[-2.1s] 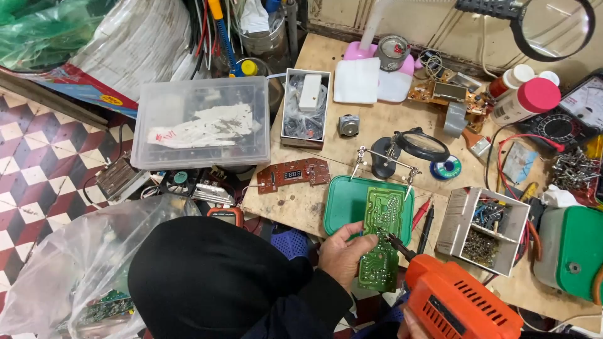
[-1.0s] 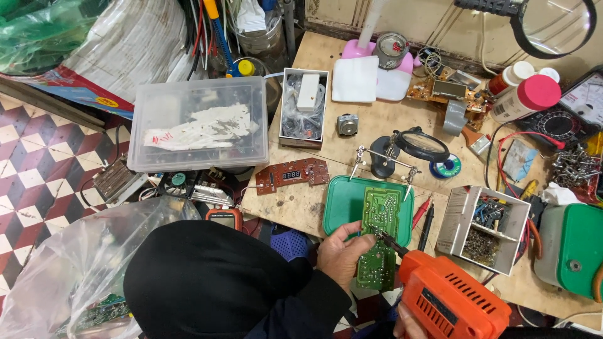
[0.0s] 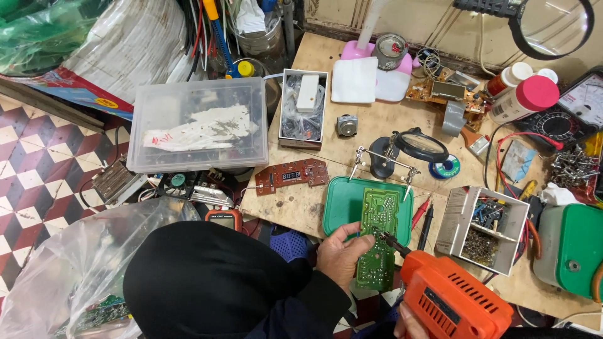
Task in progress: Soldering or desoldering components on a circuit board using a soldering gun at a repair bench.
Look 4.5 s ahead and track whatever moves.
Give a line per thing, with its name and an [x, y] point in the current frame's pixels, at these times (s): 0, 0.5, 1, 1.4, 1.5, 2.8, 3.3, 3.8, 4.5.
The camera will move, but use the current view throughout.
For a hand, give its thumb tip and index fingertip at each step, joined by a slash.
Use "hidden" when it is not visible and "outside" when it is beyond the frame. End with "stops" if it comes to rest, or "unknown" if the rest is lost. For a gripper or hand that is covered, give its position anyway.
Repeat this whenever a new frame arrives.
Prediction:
right hand: [401, 303]/[443, 271] [401, 302]/[447, 269] [406, 304]/[421, 280] [402, 303]/[441, 267] [402, 304]/[445, 267] unknown

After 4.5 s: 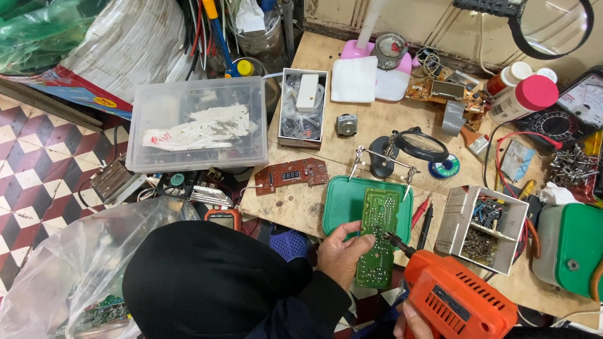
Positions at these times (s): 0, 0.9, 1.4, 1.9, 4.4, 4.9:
orange soldering gun: [457, 299] [453, 299] [491, 304] [504, 304] hidden hidden
right hand: [400, 304]/[431, 275] [399, 300]/[437, 267] [436, 303]/[432, 287] [442, 295]/[436, 290] unknown

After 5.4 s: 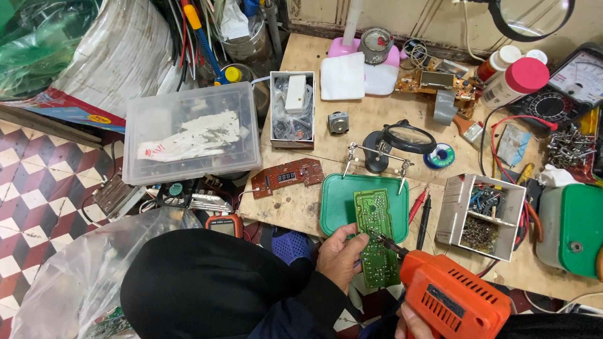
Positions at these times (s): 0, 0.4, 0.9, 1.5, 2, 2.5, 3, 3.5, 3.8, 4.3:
green and tan circuit board: [377, 239] [376, 239] [377, 240] [378, 240] [376, 239] [376, 240] [378, 232] [431, 278] [426, 276] [422, 273]
orange soldering gun: [451, 296] [452, 295] [448, 294] [448, 294] [447, 294] [448, 294] [485, 297] [573, 308] [539, 304] [537, 317]
left hand: [364, 236]/[361, 226] [364, 235]/[362, 227] [366, 237]/[365, 230] [367, 237]/[364, 229] [367, 238]/[364, 231] [367, 238]/[365, 231] [368, 238]/[367, 227] [412, 270]/[415, 264] [413, 271]/[417, 261] [410, 269]/[412, 260]
right hand: [399, 308]/[446, 276] [399, 305]/[448, 274] [397, 306]/[436, 274] [397, 303]/[441, 269] [397, 304]/[442, 272] [398, 304]/[437, 268] [422, 297]/[437, 280] [491, 298]/[466, 288] [451, 296]/[438, 326] [441, 305]/[448, 290]

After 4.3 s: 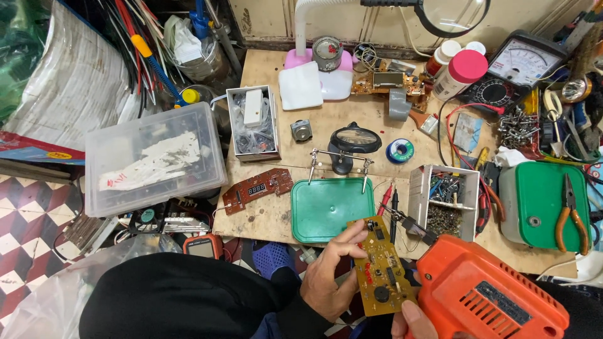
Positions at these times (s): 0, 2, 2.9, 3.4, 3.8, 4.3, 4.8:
green and tan circuit board: [380, 266] [350, 235] stops
orange soldering gun: [486, 293] [426, 285] [419, 287] [418, 285] [417, 285] [419, 285] [423, 285]
left hand: [364, 264]/[365, 255] [338, 235]/[335, 228] [337, 237]/[337, 233] stops
right hand: [401, 294]/[409, 280] [374, 295]/[434, 265] [369, 298]/[424, 265] [369, 298]/[425, 265] [369, 296]/[425, 265] [371, 298]/[425, 267] [373, 297]/[430, 268]

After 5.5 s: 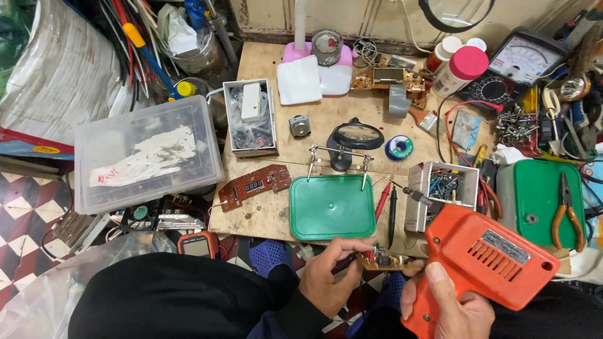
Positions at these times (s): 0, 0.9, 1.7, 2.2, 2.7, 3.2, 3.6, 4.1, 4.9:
green and tan circuit board: [388, 261] [377, 265] [348, 233] [342, 226] stops
orange soldering gun: [484, 257] [474, 275] [445, 280] [412, 278] [411, 275] [406, 273] [405, 272] [405, 272] [425, 272]
left hand: [364, 259]/[368, 250] [368, 264]/[367, 249] [337, 237]/[329, 228] [334, 229]/[330, 228] stops
right hand: [432, 261]/[417, 252] [409, 289]/[415, 266] [400, 289]/[414, 277] [367, 288]/[408, 255] [366, 282]/[373, 281] [366, 281]/[368, 292] [367, 280]/[369, 288] [366, 279]/[367, 288] [379, 282]/[380, 281]

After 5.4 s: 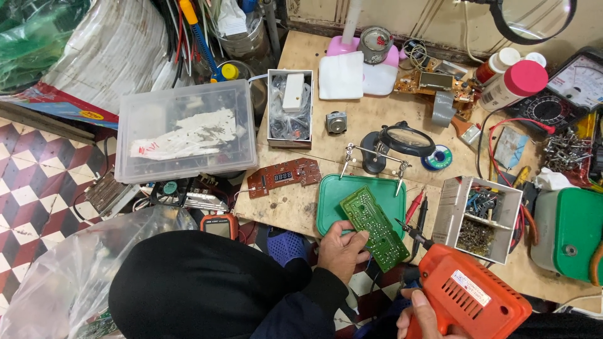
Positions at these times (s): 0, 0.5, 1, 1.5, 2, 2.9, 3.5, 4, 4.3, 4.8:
green and tan circuit board: [374, 229] [373, 228] [372, 227] [377, 230] [431, 282] [408, 265] [381, 234] [371, 214] stops
orange soldering gun: [470, 292] [544, 291] [535, 281] [560, 297] [541, 292] [510, 286] [544, 291] outside outside outside
left hand: [366, 231]/[357, 231] [365, 231]/[360, 228] [364, 232]/[356, 228] [370, 234]/[362, 231] [408, 280]/[419, 266] [399, 265]/[402, 246] [359, 232]/[358, 226] [347, 212]/[344, 199] [439, 289]/[444, 277] [438, 278]/[445, 275]
right hand: [416, 288]/[403, 293] [490, 282]/[474, 296] [488, 277]/[469, 296] [504, 282]/[484, 289] [480, 293]/[458, 281] [436, 294]/[432, 285] [468, 287]/[451, 277] [524, 305]/[495, 292] outside outside

